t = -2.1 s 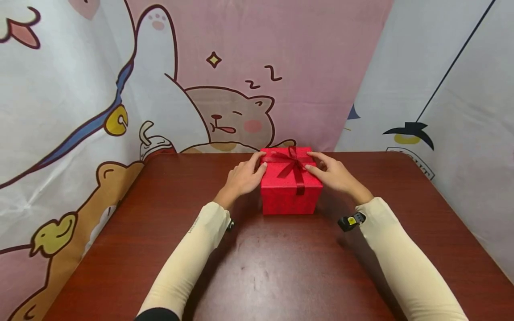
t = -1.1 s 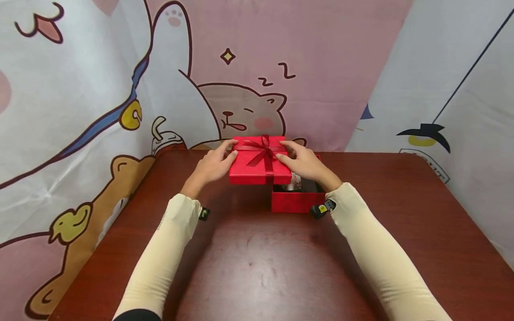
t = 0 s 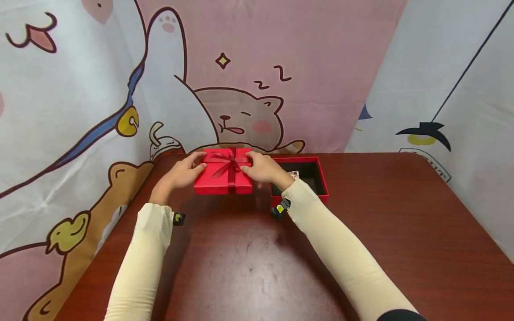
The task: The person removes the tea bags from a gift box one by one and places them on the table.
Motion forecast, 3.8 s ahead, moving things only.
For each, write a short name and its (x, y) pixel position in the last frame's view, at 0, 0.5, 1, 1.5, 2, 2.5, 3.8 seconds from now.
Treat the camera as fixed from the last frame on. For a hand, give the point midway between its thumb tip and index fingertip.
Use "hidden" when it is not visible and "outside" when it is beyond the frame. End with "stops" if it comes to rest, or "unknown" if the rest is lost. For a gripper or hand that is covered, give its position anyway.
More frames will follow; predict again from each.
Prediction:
red gift box lid with ribbon bow: (226, 169) (223, 175) (224, 182) (226, 184) stops
left hand: (211, 159) (211, 168) (212, 176) (213, 180) (214, 183) (215, 173) (259, 164)
right hand: (248, 160) (244, 168) (247, 179) (249, 183) (249, 186) (245, 173) (286, 159)

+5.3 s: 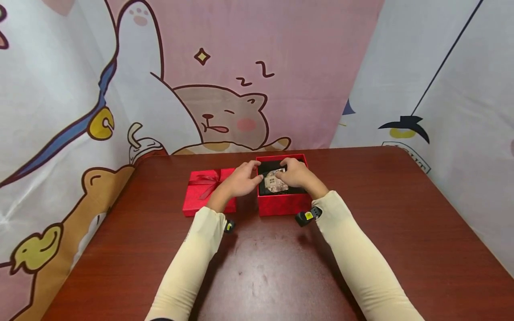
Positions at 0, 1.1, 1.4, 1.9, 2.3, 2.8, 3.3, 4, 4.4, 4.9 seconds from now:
pink tea bag: (275, 182) (272, 178) (271, 178) (274, 174) (279, 170) (293, 166) (312, 162) (331, 161) (331, 169) (328, 178)
right hand: (284, 168) (277, 172) (278, 173) (283, 167) (289, 164) (303, 158) (321, 156) (343, 155) (342, 164) (337, 174)

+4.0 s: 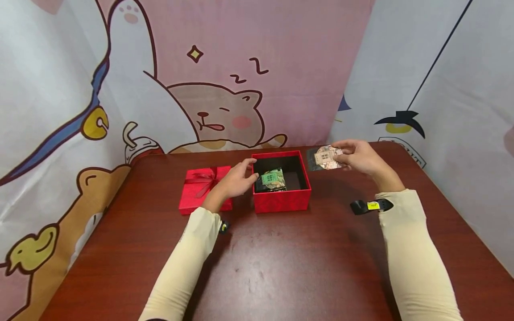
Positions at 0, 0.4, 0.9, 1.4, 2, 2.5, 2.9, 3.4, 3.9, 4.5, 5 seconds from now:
pink tea bag: (324, 158) (325, 166) (323, 175) (321, 177) stops
right hand: (338, 151) (337, 161) (333, 170) (331, 171) (335, 168) (337, 165) (333, 160) (323, 153) (305, 149) (287, 157) (278, 163)

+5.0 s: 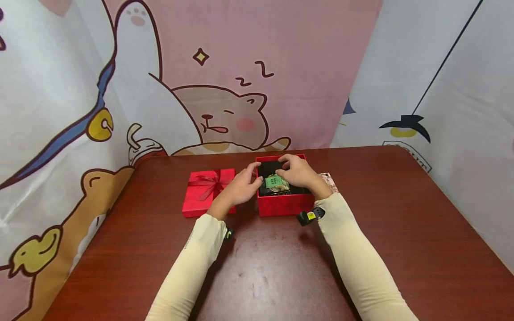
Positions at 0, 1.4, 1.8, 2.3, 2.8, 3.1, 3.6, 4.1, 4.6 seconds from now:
green tea bag: (275, 183) (275, 183) (275, 183) (275, 183) (272, 179) (271, 179) (271, 178) (275, 175) (281, 169)

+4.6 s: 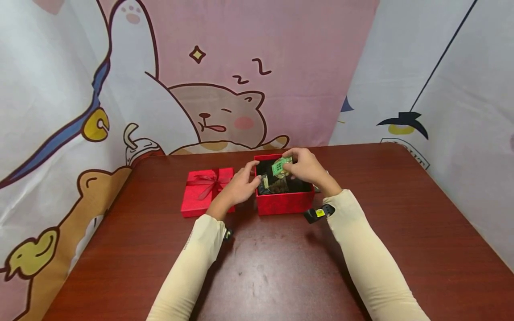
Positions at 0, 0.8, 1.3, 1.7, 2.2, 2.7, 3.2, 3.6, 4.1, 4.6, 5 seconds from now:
green tea bag: (279, 168) (301, 164) (320, 164) (338, 165) (348, 172) (352, 177) (351, 179) (351, 181) (351, 186) stops
right hand: (289, 161) (311, 158) (332, 156) (352, 157) (361, 165) (364, 169) (365, 171) (368, 171) (360, 163) (344, 156) (318, 155)

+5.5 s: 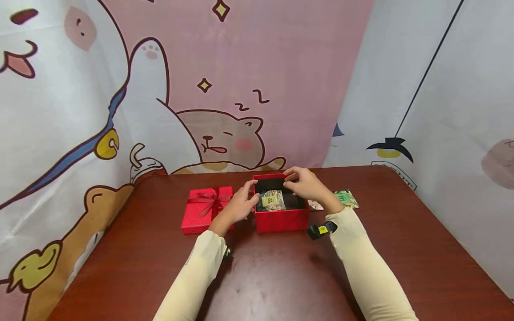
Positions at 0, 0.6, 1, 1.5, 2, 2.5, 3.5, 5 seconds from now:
yellow tea bag: (271, 201) (271, 201) (271, 202) (271, 202) (271, 201) (268, 197) (269, 196) (316, 174)
right hand: (290, 179) (278, 186) (277, 188) (279, 186) (279, 185) (275, 187) (274, 191) (329, 169)

